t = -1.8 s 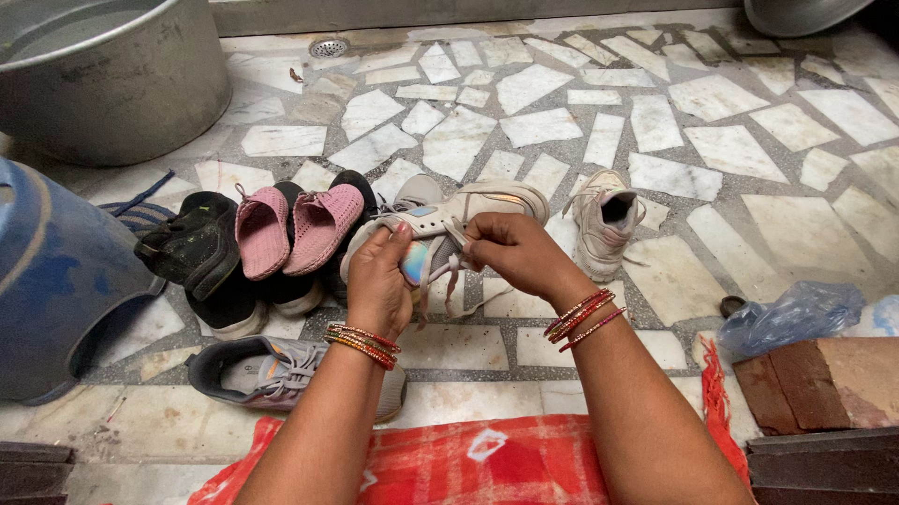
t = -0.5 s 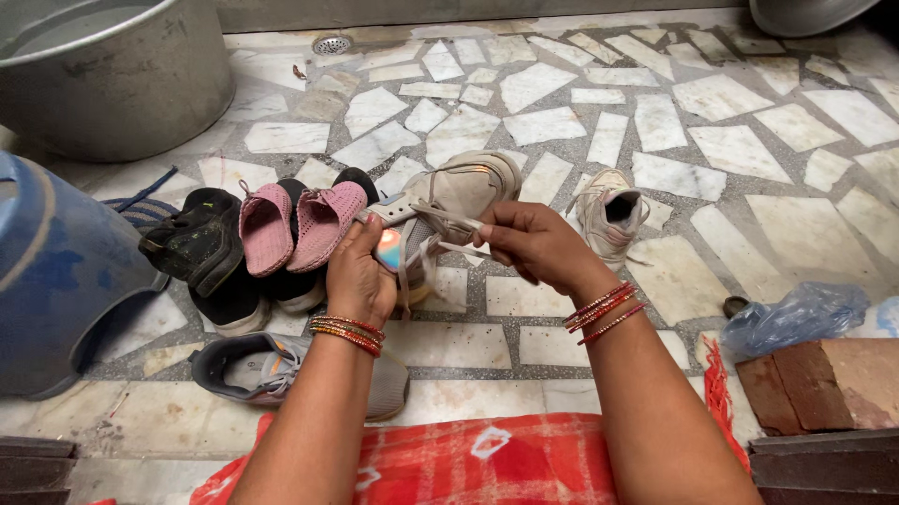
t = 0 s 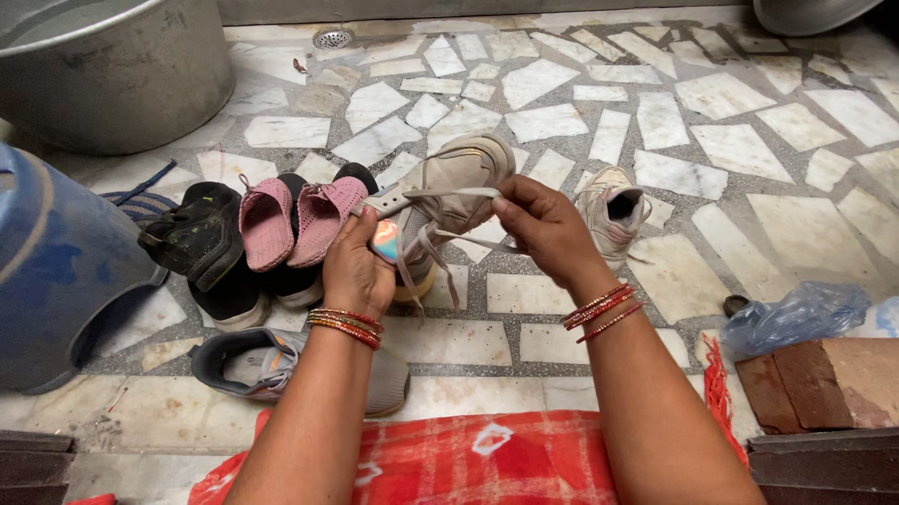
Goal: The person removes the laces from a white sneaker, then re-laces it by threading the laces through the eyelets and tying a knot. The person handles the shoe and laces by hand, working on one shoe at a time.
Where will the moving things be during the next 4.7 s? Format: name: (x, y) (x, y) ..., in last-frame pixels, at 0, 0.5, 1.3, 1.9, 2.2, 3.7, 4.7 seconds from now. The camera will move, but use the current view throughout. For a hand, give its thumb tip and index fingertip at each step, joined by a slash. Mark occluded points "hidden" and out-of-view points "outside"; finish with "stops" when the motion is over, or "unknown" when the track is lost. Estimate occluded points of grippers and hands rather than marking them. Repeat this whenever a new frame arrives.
off-white sneaker with iridescent patches: (433, 201) (428, 206) (434, 200) (423, 190) (373, 175) (465, 244) (447, 220)
off-white shoelace: (442, 224) (440, 215) (439, 223) (445, 225) (453, 212) (486, 233) (465, 251)
left hand: (366, 209)/(377, 197) (365, 213)/(371, 203) (375, 210)/(387, 201) (354, 204)/(365, 198) (308, 201)/(318, 191) (429, 229)/(442, 233) (429, 239)/(431, 221)
right hand: (493, 208)/(486, 215) (506, 195)/(490, 192) (450, 251)/(463, 238) (496, 222)/(505, 226) (630, 195)/(634, 199) (524, 196)/(512, 191) (469, 236)/(478, 239)

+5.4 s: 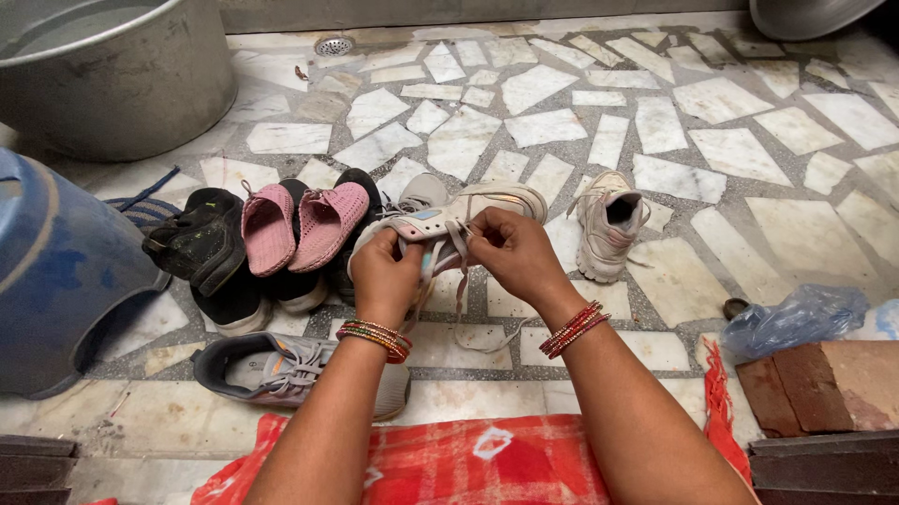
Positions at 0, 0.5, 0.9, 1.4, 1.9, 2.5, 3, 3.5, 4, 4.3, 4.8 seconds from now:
off-white sneaker with iridescent patches: (447, 224) (456, 235) (449, 223) (449, 222) (448, 245) (441, 240) (452, 249) (441, 248) (448, 242) (458, 246) (450, 252)
left hand: (420, 242)/(415, 239) (429, 243)/(425, 235) (427, 240)/(406, 238) (421, 239)/(408, 201) (426, 249)/(429, 228) (413, 239)/(415, 221) (414, 245)/(417, 227) (412, 245)/(415, 225) (416, 240)/(420, 218) (425, 243)/(430, 220) (422, 246)/(427, 225)
right hand: (468, 240)/(469, 245) (479, 225)/(490, 240) (468, 228)/(478, 243) (465, 232)/(475, 244) (477, 235)/(487, 234) (478, 225)/(483, 206) (505, 201)/(513, 206) (468, 240)/(468, 231) (521, 199)/(523, 202) (551, 195)/(555, 196) (481, 234)/(485, 230)

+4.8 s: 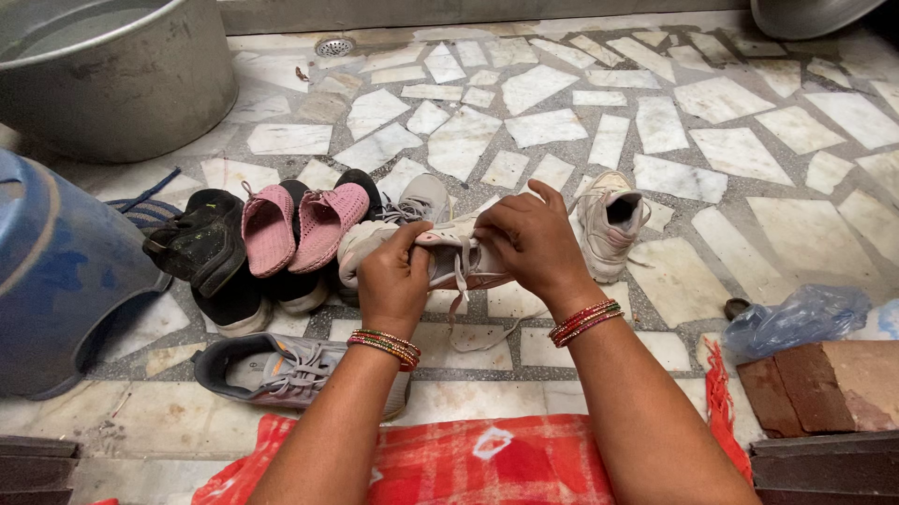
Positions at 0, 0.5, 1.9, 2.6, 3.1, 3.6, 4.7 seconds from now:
off-white sneaker with iridescent patches: (449, 252) (454, 250) (408, 207) (422, 219) (434, 217) (429, 235) (435, 220)
off-white shoelace: (464, 262) (472, 253) (467, 255) (467, 254) (481, 249) (472, 216) (463, 250)
left hand: (422, 247)/(426, 225) (424, 242)/(429, 226) (370, 204)/(369, 187) (399, 220)/(405, 194) (420, 223)/(426, 200) (405, 219)/(411, 203) (388, 214)/(390, 202)
right hand: (480, 234)/(484, 231) (557, 181)/(558, 185) (561, 172)/(564, 160) (478, 196)/(474, 208) (513, 181)/(510, 186) (526, 183)/(531, 163) (476, 266)/(484, 270)

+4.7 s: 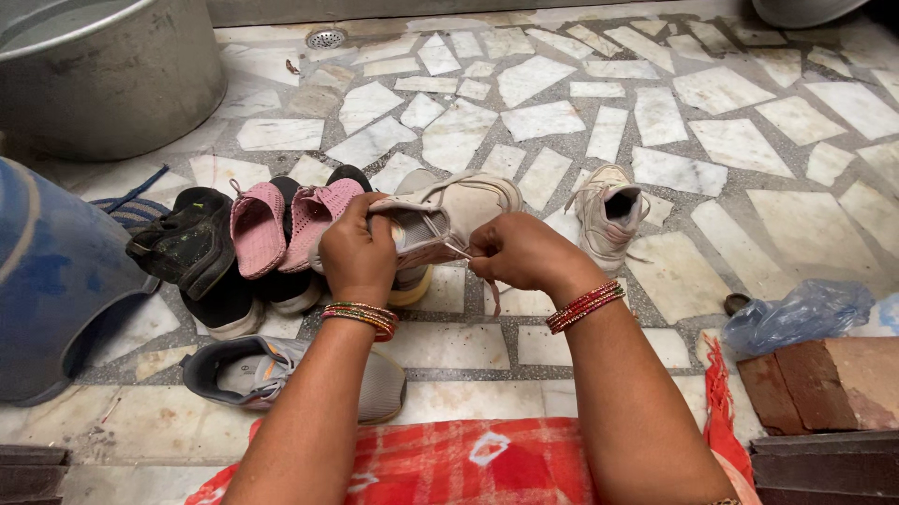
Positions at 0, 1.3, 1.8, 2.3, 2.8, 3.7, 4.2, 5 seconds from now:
off-white sneaker with iridescent patches: (428, 219) (401, 199) (372, 194) (393, 194) (408, 205) (392, 190) (450, 193) (483, 191)
off-white shoelace: (458, 250) (416, 224) (470, 264) (482, 275) (439, 287) (495, 320) (496, 331) (496, 331)
left hand: (380, 213)/(382, 201) (354, 202)/(356, 187) (313, 197)/(312, 190) (332, 194)/(332, 186) (355, 204)/(357, 193) (336, 188)/(335, 182) (382, 191)/(392, 185) (392, 203)/(403, 201)
right hand: (471, 266)/(480, 270) (409, 244)/(437, 229) (482, 262)/(513, 268) (497, 269)/(511, 259) (419, 238)/(440, 246) (491, 295)/(508, 298) (469, 251)/(458, 209) (477, 257)/(490, 127)

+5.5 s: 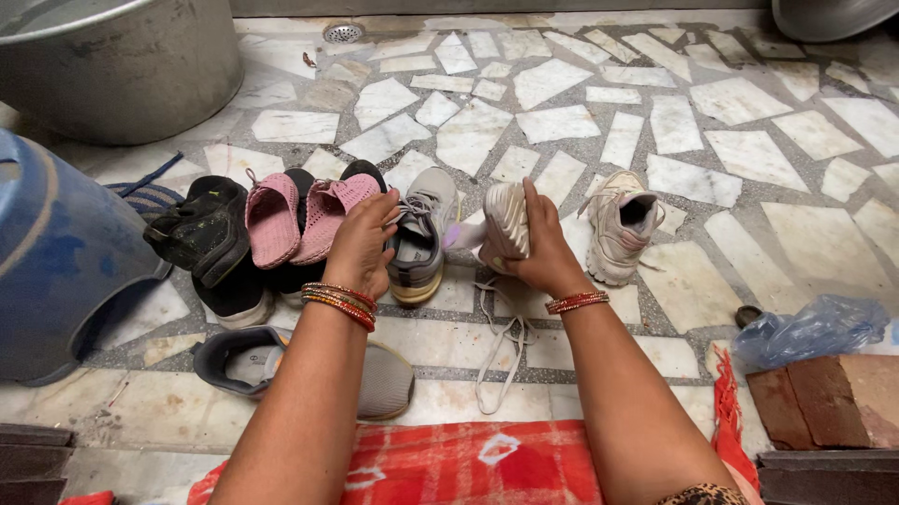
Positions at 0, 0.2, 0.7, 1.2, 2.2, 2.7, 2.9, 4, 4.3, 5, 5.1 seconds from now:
off-white sneaker with iridescent patches: (503, 227) (514, 192) (504, 228) (461, 190) (459, 152) (469, 176) (477, 177) (493, 160) (496, 137) (533, 142) (515, 164)
left hand: (394, 192)/(393, 193) (393, 190)/(392, 192) (405, 193)/(399, 187) (415, 197)/(425, 197) (382, 186)/(404, 177) (413, 178)/(439, 183) (402, 167)/(437, 190) (374, 182)/(393, 189) (367, 184)/(385, 191) (380, 191)/(418, 203) (381, 196)/(441, 199)
right hand: (495, 265)/(525, 168) (495, 233)/(555, 144) (496, 263)/(523, 177) (489, 225)/(474, 145) (484, 188)/(495, 124) (483, 219)/(477, 165) (510, 202)/(507, 155) (523, 195)/(517, 156) (504, 182)/(485, 171) (588, 156)/(593, 136) (573, 169)/(569, 147)

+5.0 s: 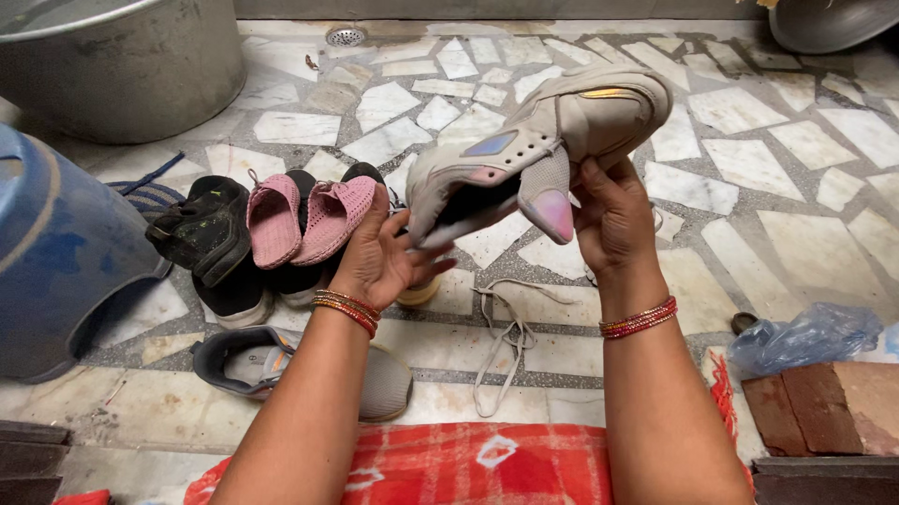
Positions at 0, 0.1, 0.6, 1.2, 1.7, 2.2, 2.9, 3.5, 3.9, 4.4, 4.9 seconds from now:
off-white sneaker with iridescent patches: (534, 147) (516, 168) (477, 175) (465, 165) (497, 178) (467, 187) (469, 199) (462, 181) (478, 144) (444, 169) (430, 172)
left hand: (383, 193)/(420, 206) (383, 198)/(442, 202) (404, 205)/(417, 196) (389, 200)/(420, 197) (444, 216)/(450, 221) (452, 240)/(434, 194) (431, 213)/(438, 184) (447, 221)/(431, 178) (465, 212)/(469, 190) (399, 190)/(419, 194) (386, 191)/(403, 189)
right hand: (588, 162)/(593, 143) (573, 175)/(570, 153) (484, 200)/(493, 133) (481, 207)/(514, 160) (528, 201)/(556, 169) (489, 211)/(499, 174) (495, 207)/(471, 194) (494, 209)/(487, 204) (495, 206)/(510, 192) (447, 233)/(461, 219) (436, 243)/(447, 222)

